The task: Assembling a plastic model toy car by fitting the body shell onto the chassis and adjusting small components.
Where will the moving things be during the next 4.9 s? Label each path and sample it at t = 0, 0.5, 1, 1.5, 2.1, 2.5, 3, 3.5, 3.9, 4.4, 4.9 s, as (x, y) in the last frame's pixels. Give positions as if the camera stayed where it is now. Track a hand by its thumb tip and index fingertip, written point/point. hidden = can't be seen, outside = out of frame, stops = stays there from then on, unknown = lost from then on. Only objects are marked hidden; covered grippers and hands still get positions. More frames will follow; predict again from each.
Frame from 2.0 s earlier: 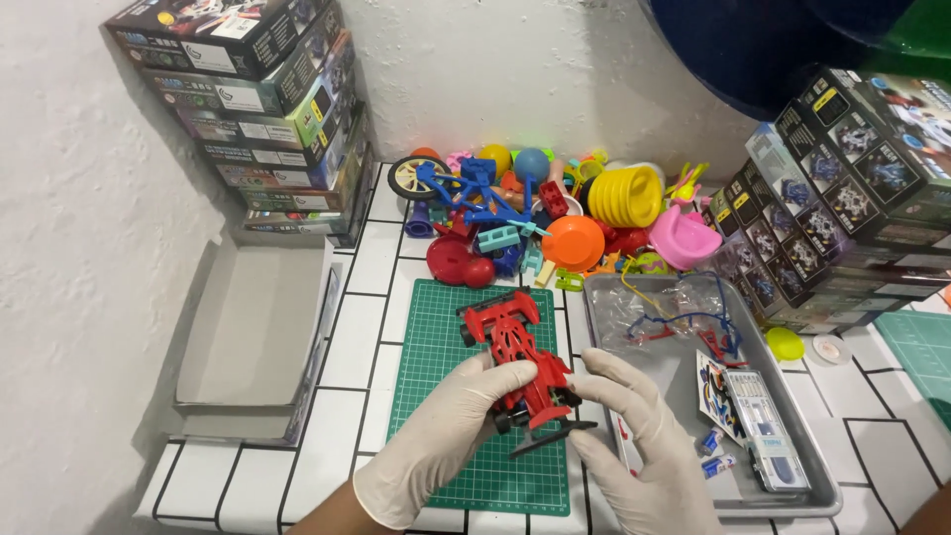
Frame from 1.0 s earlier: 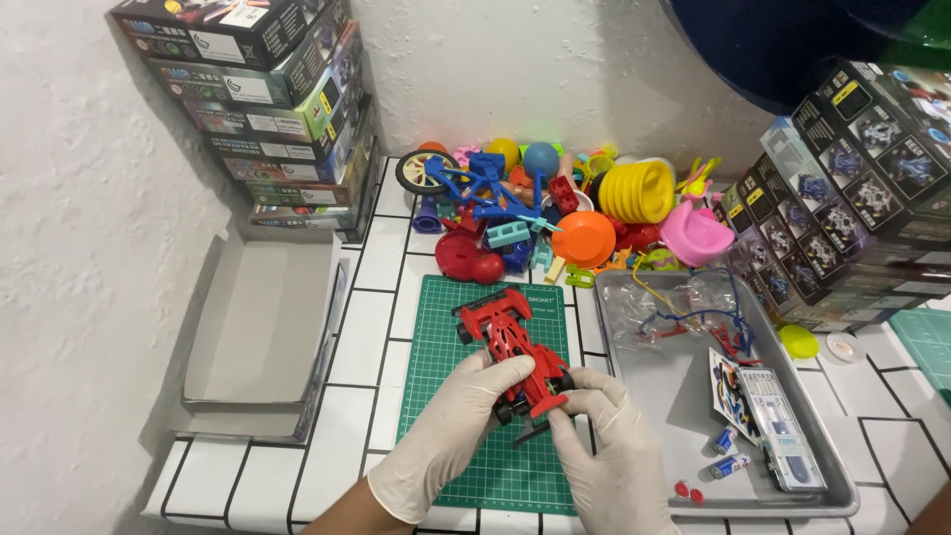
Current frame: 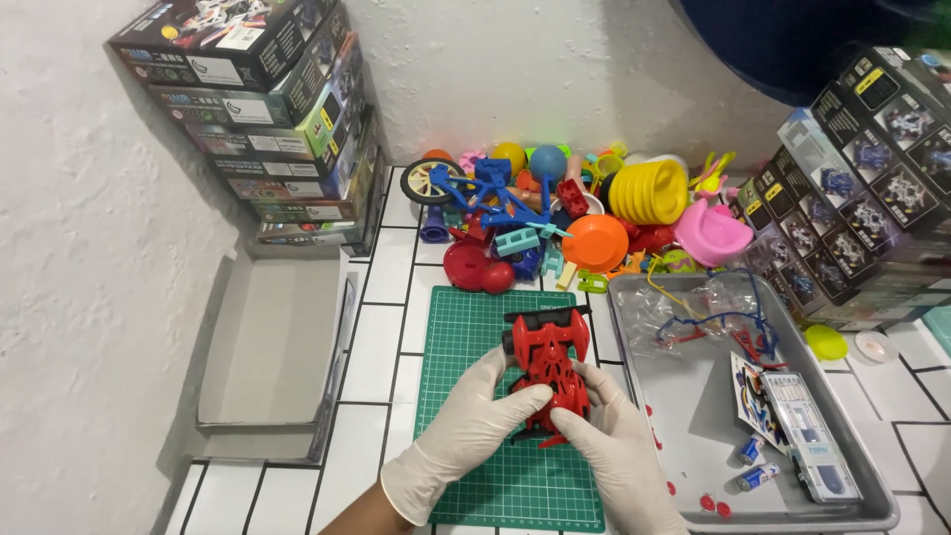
red and black model car: (548, 372) (528, 401) (521, 356) (523, 380) (527, 382) (523, 376) (534, 387) (539, 400) (541, 408) (541, 412) (537, 416)
small red roller: (648, 410) (648, 410) (648, 410) (648, 410) (672, 402) (689, 395) (668, 410) (613, 389) (586, 367) (583, 367) (580, 371)
left hand: (552, 386)/(557, 342) (543, 387)/(560, 365) (538, 338)/(554, 352) (538, 356)/(553, 357) (550, 372)/(552, 349) (541, 367)/(535, 340) (538, 364)/(531, 347) (549, 374)/(556, 350) (551, 379)/(566, 350) (552, 385)/(568, 356) (550, 386)/(567, 360)
right hand: (553, 408)/(563, 358) (536, 437)/(541, 388) (573, 466)/(561, 429) (681, 427)/(669, 412) (651, 422)/(649, 415) (689, 408)/(686, 393) (674, 415)/(677, 418) (619, 397)/(611, 390) (592, 372)/(588, 356) (589, 371)/(582, 359) (584, 377)/(577, 361)

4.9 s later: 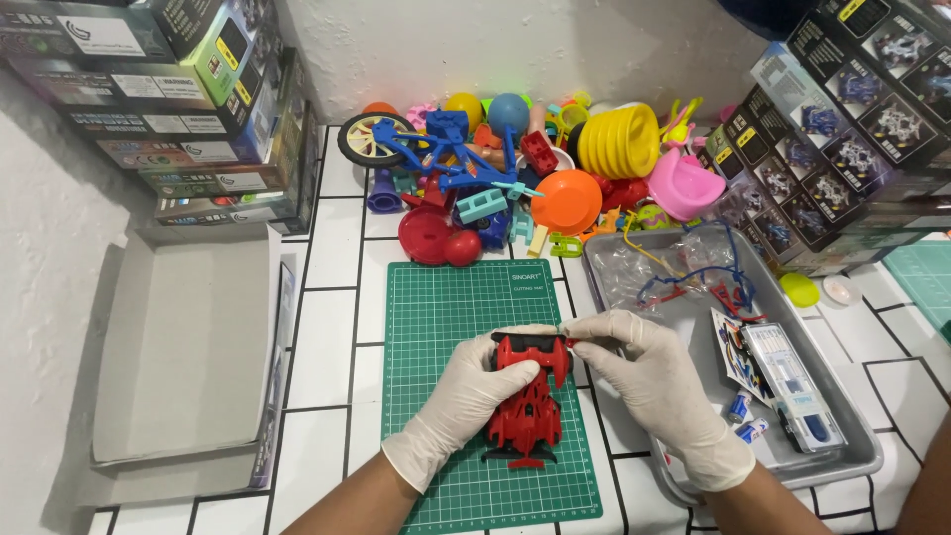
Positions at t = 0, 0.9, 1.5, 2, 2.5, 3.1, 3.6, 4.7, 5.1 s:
red and black model car: (526, 398) (516, 400) (515, 397) (515, 399) (513, 396) (515, 399) (518, 403) (502, 395) (502, 396)
small red roller: (569, 343) (571, 344) (562, 349) (562, 346) (563, 343) hidden hidden (516, 326) (516, 326)
left hand: (539, 364)/(554, 331) (528, 357)/(549, 333) (527, 354)/(547, 331) (527, 356)/(548, 334) (527, 356)/(546, 334) (529, 356)/(547, 338) (531, 358)/(549, 338) (486, 337)/(479, 327) (485, 337)/(479, 328)
right hand: (574, 349)/(565, 332) (575, 353)/(569, 332) (565, 355)/(563, 343) (563, 355)/(562, 337) (563, 356)/(557, 337) (568, 348)/(555, 336) (565, 347)/(550, 344) (786, 444)/(784, 484) (760, 429)/(737, 426)

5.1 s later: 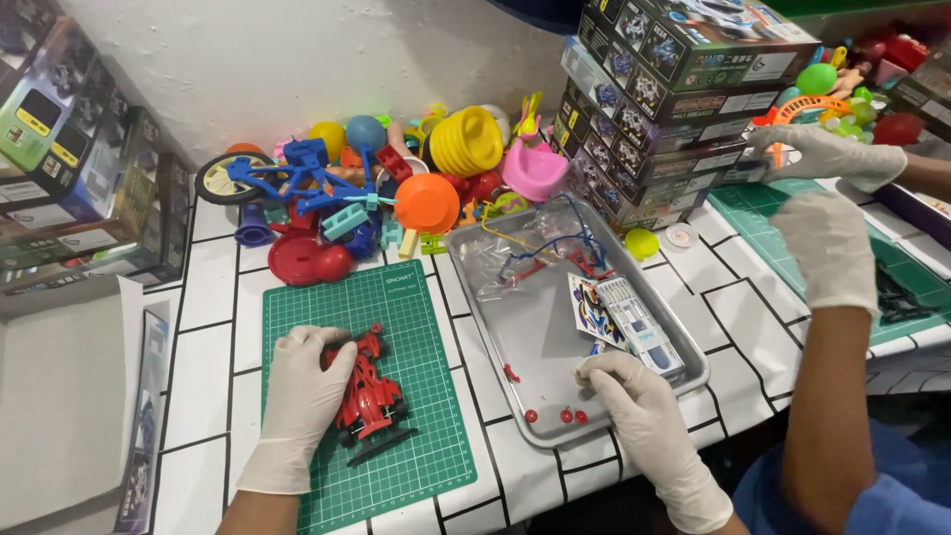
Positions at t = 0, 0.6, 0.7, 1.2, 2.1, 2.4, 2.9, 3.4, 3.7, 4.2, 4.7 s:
clear screwdriver bit case: (640, 327) (640, 327) (637, 325) (610, 315) (611, 289) (625, 304) (622, 328) stops
blue-handled screwdriver: hidden hidden hidden hidden hidden hidden (649, 295) (642, 298) (574, 315) (480, 357) (484, 426)
left hand: (350, 345)/(350, 338) (277, 335)/(271, 279) (274, 336)/(270, 277) (286, 336)/(283, 279) (304, 334)/(302, 282) (315, 334)/(315, 288) (320, 333)/(324, 293) (323, 330)/(323, 299) (338, 336)/(335, 312) (344, 337)/(345, 314) (340, 334)/(346, 313)
right hand: (595, 373)/(579, 375) (656, 319)/(652, 304) (632, 326)/(645, 294) (599, 344)/(623, 288) (617, 328)/(621, 262) (629, 331)/(643, 292) (640, 305)/(665, 292) (631, 308)/(638, 295) (572, 329)/(564, 308) (488, 349)/(466, 351) (486, 409)/(478, 436)

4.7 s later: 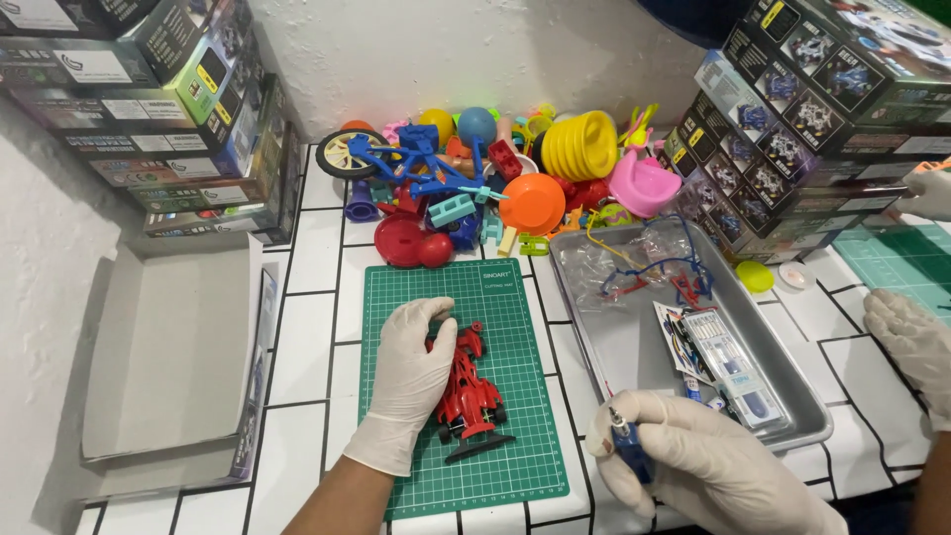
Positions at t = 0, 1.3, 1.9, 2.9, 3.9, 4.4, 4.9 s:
blue-handled screwdriver: (632, 449) (654, 462) (776, 501) (807, 417) (856, 460) (869, 515) outside
left hand: (449, 323)/(454, 302) (620, 418)/(631, 408) (724, 419)/(735, 419) (750, 411)/(760, 405) (795, 457)/(798, 432) (811, 486)/(814, 469) (839, 495)/(836, 488)
right hand: (640, 432)/(617, 457) (661, 438)/(633, 465) (756, 460)/(724, 480) (756, 419)/(748, 400) (825, 470)/(792, 468) (836, 530)/(774, 488) outside/(793, 493)

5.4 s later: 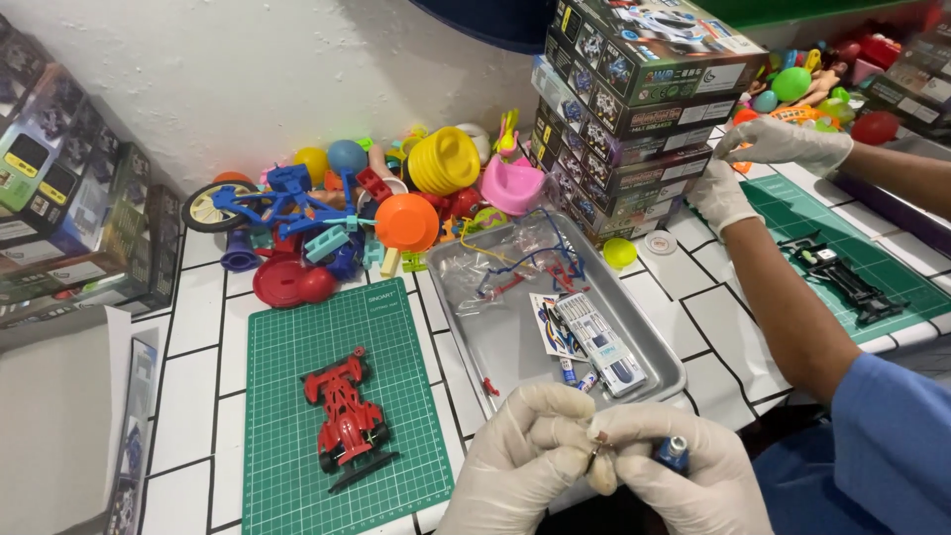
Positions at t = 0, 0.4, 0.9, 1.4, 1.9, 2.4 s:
blue-handled screwdriver: (673, 453) (648, 416) (585, 483) (581, 468) (572, 472) (563, 472)
left hand: (584, 455)/(586, 409) (540, 426)/(554, 385) (516, 438)/(522, 424) (515, 440)/(514, 433) (515, 443)/(513, 442) (503, 463)/(508, 445)
right hand: (629, 462)/(601, 428) (642, 443)/(603, 404) (560, 483)/(558, 440) (560, 475)/(550, 430) (550, 478)/(534, 441) (561, 482)/(542, 433)

